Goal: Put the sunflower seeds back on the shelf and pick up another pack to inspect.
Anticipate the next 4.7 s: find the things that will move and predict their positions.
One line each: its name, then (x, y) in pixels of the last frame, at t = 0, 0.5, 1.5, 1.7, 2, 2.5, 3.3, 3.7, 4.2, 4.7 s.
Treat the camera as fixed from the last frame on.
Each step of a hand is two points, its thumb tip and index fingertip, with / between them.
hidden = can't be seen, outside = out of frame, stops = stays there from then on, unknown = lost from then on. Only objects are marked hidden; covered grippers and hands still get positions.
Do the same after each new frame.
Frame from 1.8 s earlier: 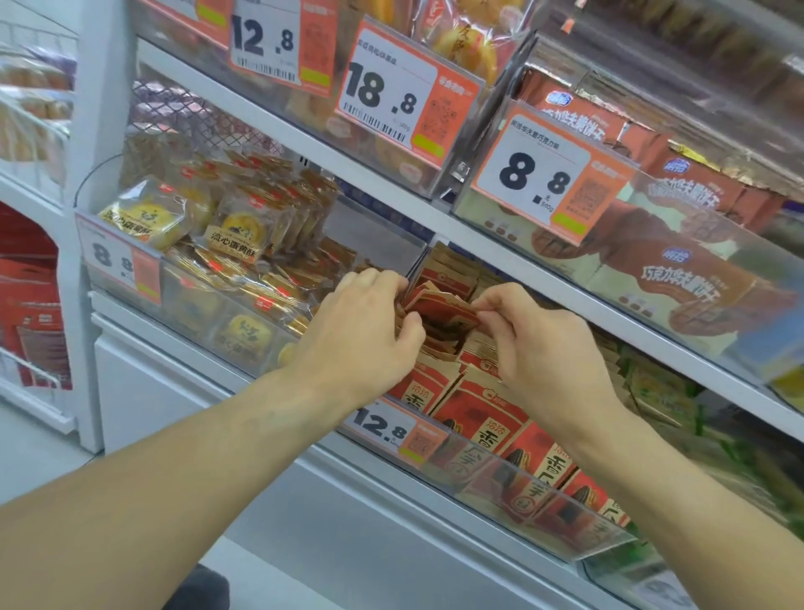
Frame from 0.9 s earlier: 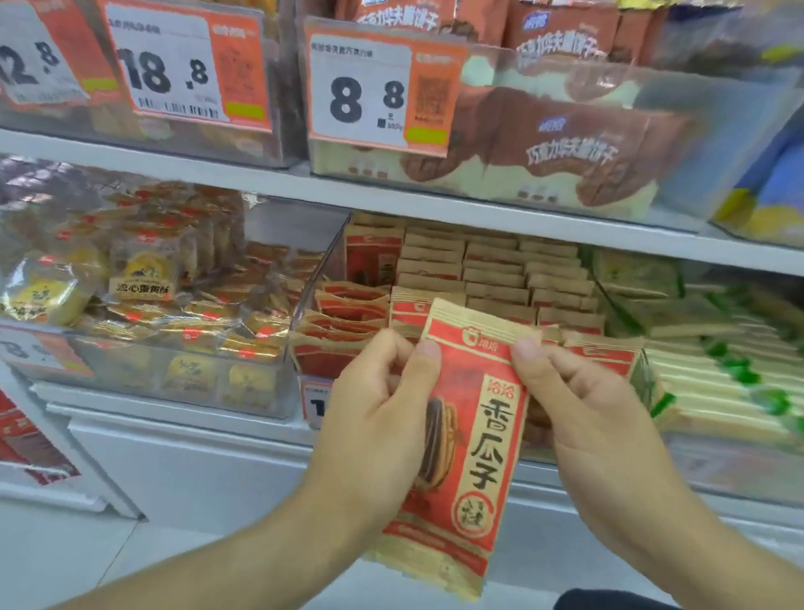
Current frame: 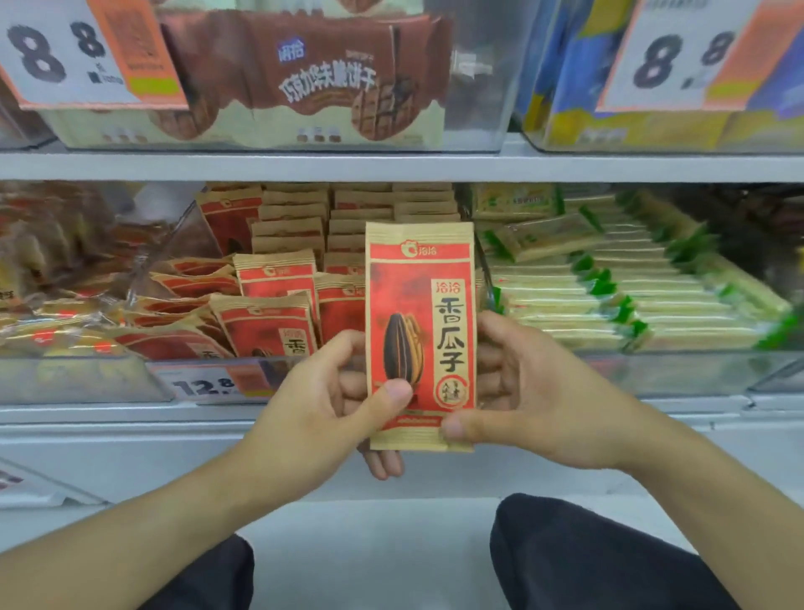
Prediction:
red and tan sunflower seed pack: (421, 337) (517, 361) (285, 451) (249, 444) (316, 444) (265, 423) (326, 347) (340, 350) (332, 341) (326, 340)
left hand: (410, 381)/(401, 353) (495, 440)/(495, 377) (290, 445)/(286, 379) (245, 396)/(273, 361) unknown
right hand: (437, 426)/(425, 331) (543, 444)/(511, 342) (251, 443)/(289, 329) (213, 399)/(237, 352) (387, 359)/(315, 434) (271, 465)/(257, 360) (307, 459)/(350, 321) (333, 457)/(343, 303) (311, 489)/(349, 290) (308, 486)/(359, 285)

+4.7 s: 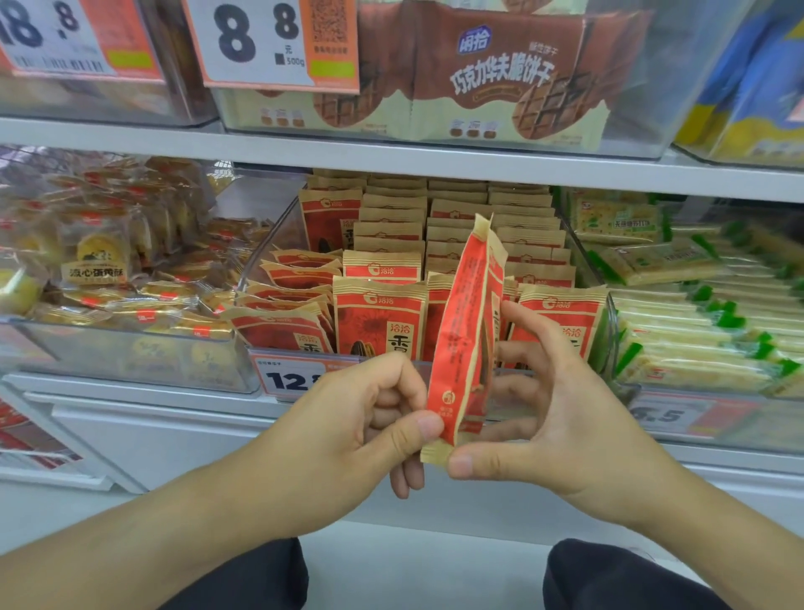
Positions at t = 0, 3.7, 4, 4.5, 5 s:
red and tan sunflower seed pack: (466, 340) (413, 397) (434, 394) (424, 439) (419, 501)
left hand: (443, 414)/(420, 422) (471, 439)/(454, 358) (413, 390)/(447, 357) (399, 373)/(427, 386) (443, 429)/(421, 333)
right hand: (455, 497)/(492, 287) (453, 523)/(425, 369) (460, 420)/(446, 383) (476, 377)/(445, 375) (445, 432)/(417, 431)

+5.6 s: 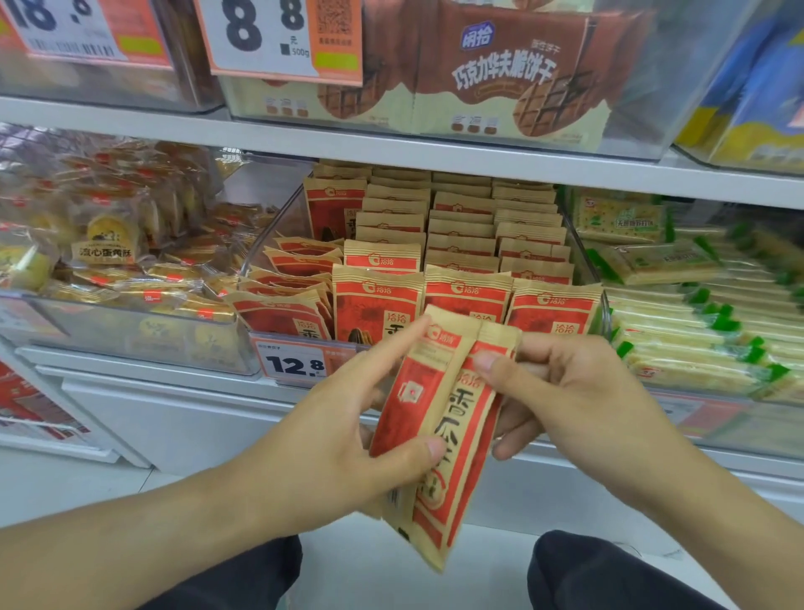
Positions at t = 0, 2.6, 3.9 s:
red and tan sunflower seed pack: (437, 430) (344, 236) (307, 230)
left hand: (446, 444)/(429, 307) (238, 246)/(263, 241) (272, 265)/(292, 279)
right hand: (478, 358)/(455, 363) (426, 292)/(400, 252) (313, 235)/(331, 240)

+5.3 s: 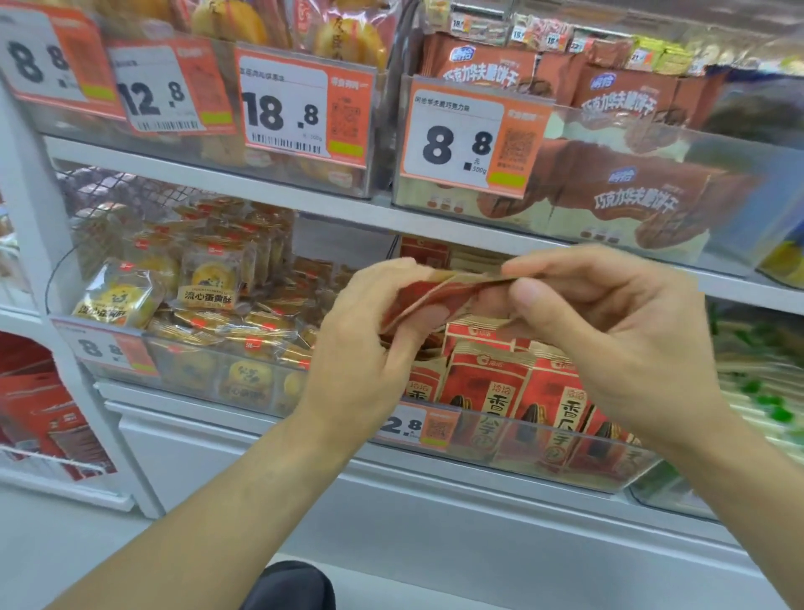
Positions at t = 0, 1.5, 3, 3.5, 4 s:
red and tan sunflower seed pack: (442, 297) (580, 514) (603, 493) (613, 513) (589, 510)
left hand: (433, 297)/(435, 275) (543, 410)/(561, 434) (590, 479)/(540, 406) unknown
right hand: (518, 292)/(504, 270) (609, 420)/(575, 458) (623, 437)/(642, 367) (625, 446)/(606, 413) (587, 470)/(572, 422)

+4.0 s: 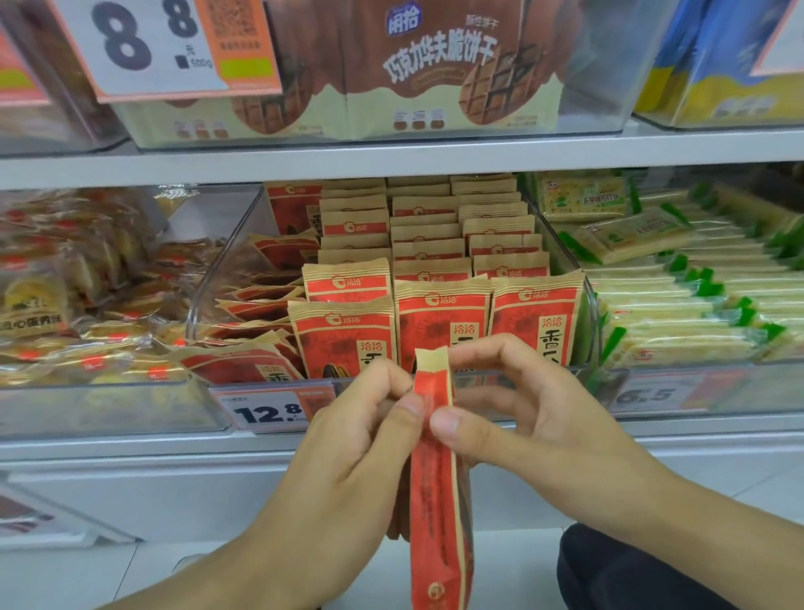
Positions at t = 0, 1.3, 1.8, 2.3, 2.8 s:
red and tan sunflower seed pack: (438, 484) (476, 326) (481, 309) (483, 342) (483, 404)
left hand: (443, 386)/(435, 431) (446, 429)/(458, 445) (441, 412)/(450, 425) (443, 410)/(430, 451) (425, 426)/(443, 440)
right hand: (433, 436)/(442, 369) (478, 427)/(474, 277) (483, 456)/(483, 248) (516, 340)/(512, 326) (537, 307)/(491, 320)

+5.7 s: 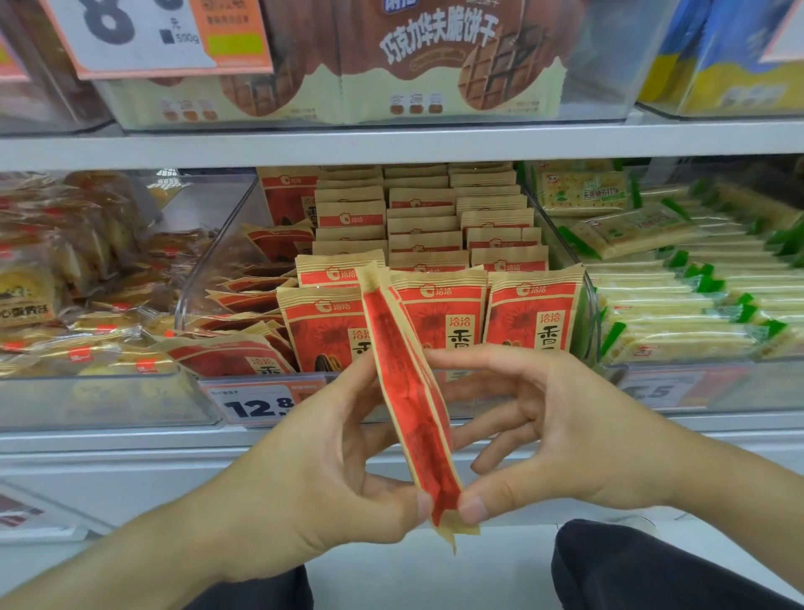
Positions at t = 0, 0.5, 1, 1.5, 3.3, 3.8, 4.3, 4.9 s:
red and tan sunflower seed pack: (411, 396) (419, 418) (426, 463) (439, 488) (449, 425) hidden hidden (243, 252)
left hand: (443, 513)/(461, 367) (403, 368)/(422, 364) (405, 390)/(425, 360) (429, 379)/(461, 364) (400, 483)/(484, 382) unknown
right hand: (466, 519)/(414, 354) (459, 406)/(451, 375) (455, 419)/(448, 406) (436, 455)/(462, 443) (473, 433)/(471, 312) unknown

